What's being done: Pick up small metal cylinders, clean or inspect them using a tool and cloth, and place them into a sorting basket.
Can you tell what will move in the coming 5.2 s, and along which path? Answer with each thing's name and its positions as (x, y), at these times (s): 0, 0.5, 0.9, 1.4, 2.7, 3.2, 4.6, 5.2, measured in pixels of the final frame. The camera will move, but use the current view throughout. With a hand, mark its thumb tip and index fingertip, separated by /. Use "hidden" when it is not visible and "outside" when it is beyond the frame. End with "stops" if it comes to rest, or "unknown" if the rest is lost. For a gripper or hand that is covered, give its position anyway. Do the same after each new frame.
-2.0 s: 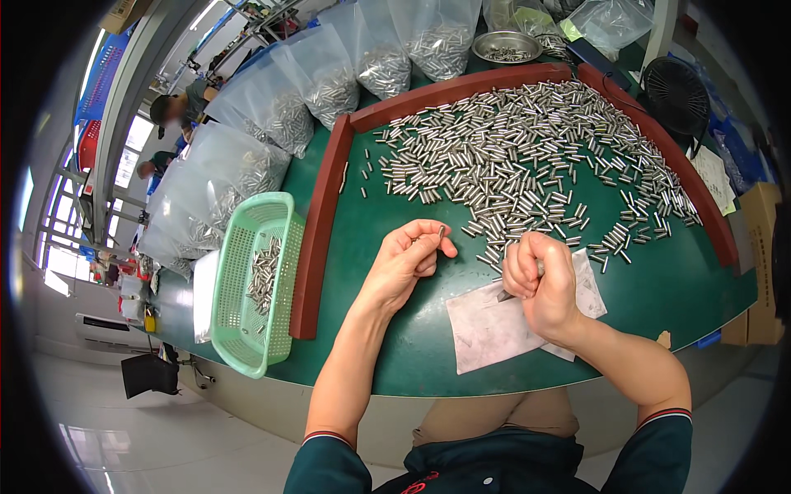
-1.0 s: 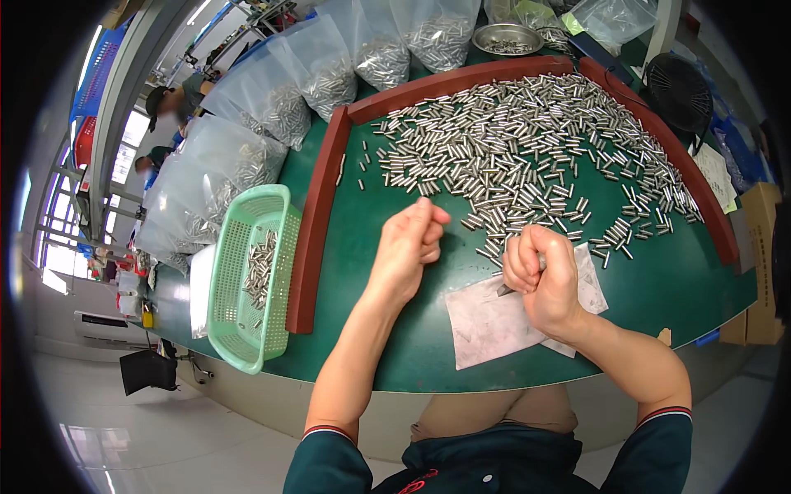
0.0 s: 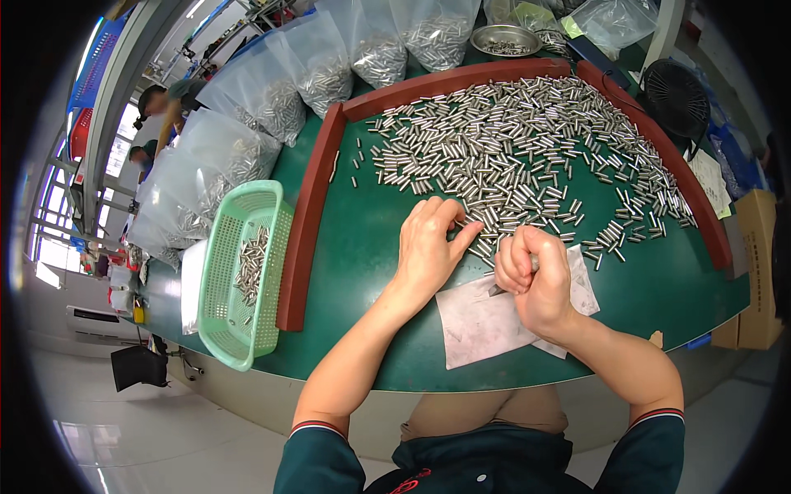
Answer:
small metal cylinders: (465, 224) (449, 226) (450, 224) (449, 225) (471, 294) stops
left hand: (472, 228)/(456, 224) (444, 235)/(448, 218) (438, 228)/(444, 218) (448, 230)/(450, 225) (467, 301)/(470, 293) stops
right hand: (524, 233)/(528, 271) (524, 232)/(527, 270) (520, 231)/(526, 271) (521, 230)/(527, 270) (526, 235)/(529, 274) (527, 243)/(530, 282) (528, 243)/(526, 282) (520, 249)/(521, 288)

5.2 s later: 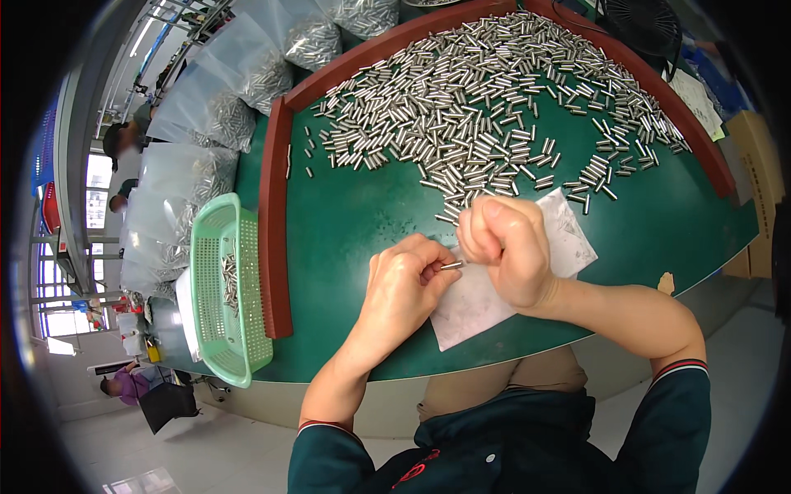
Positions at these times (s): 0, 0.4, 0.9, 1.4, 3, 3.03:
metal hand tool: (470, 259) (482, 251) (481, 262) (482, 264) (488, 261) (488, 261)
right hand: (484, 207)/(497, 251) (503, 196)/(515, 243) (498, 198)/(510, 240) (495, 193)/(509, 241) (486, 190)/(504, 238) (487, 191)/(504, 238)

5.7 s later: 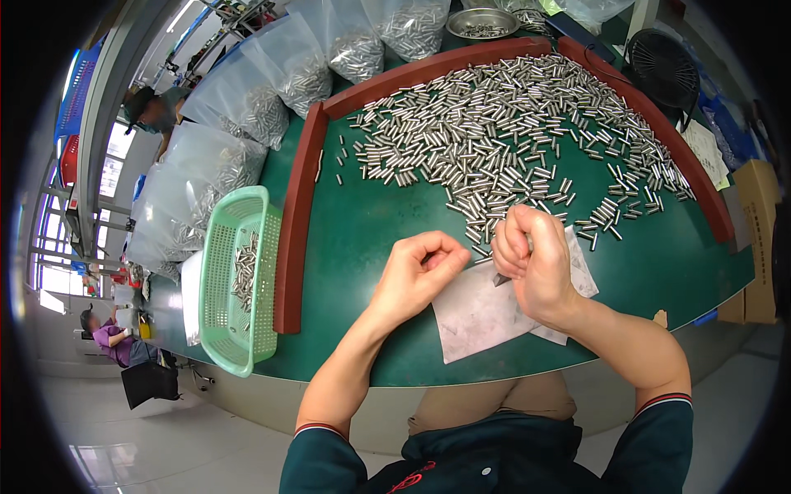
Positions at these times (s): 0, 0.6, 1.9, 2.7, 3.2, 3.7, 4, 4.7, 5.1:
small metal cylinders: hidden (458, 250) (445, 235) (461, 257) (471, 291) stops
left hand: (458, 257)/(456, 262) (456, 257)/(439, 256) (442, 243)/(445, 233) (455, 271)/(457, 264) (465, 300)/(459, 292) stops

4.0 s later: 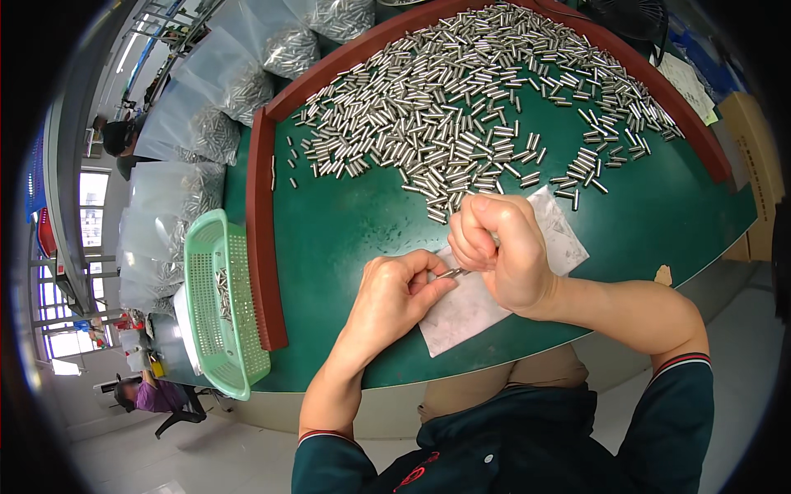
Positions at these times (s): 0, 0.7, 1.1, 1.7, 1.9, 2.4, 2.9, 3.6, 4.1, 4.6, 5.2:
small metal cylinders: (449, 274) (449, 274) (450, 274) (453, 269) (454, 268) (454, 269) (455, 268) (389, 222) (397, 212) (396, 218) hidden
left hand: (444, 285)/(432, 277) (445, 287)/(433, 279) (445, 287)/(434, 276) (448, 283)/(440, 272) (448, 281)/(440, 274) (449, 281)/(441, 275) (449, 281)/(445, 276) (376, 219)/(387, 232) (384, 215)/(409, 210) (380, 214)/(412, 213) (408, 215)/(409, 217)
right hand: (474, 202)/(491, 250) (477, 203)/(494, 251) (472, 209)/(489, 256) (482, 199)/(500, 242) (484, 200)/(499, 244) (481, 194)/(495, 243) (466, 228)/(478, 258) (472, 203)/(491, 247) (475, 196)/(497, 239) stops

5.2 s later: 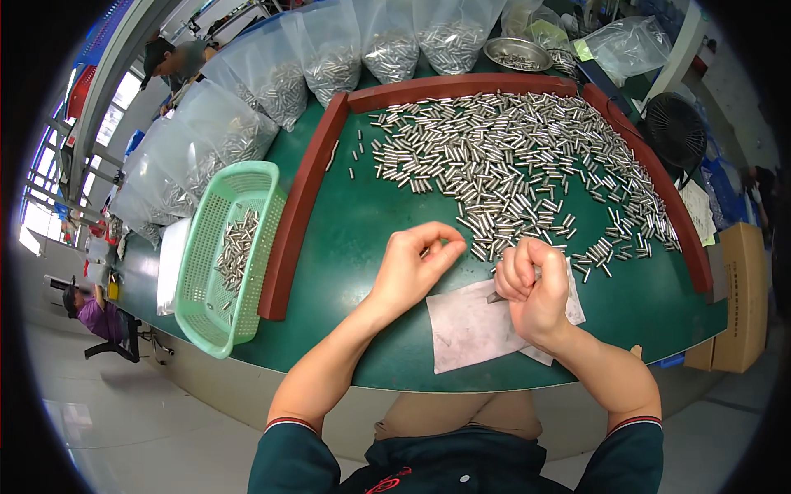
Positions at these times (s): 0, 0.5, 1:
small metal cylinders: hidden (471, 258) (451, 237)
left hand: (456, 244)/(454, 246) (474, 267)/(463, 259) (437, 233)/(442, 232)

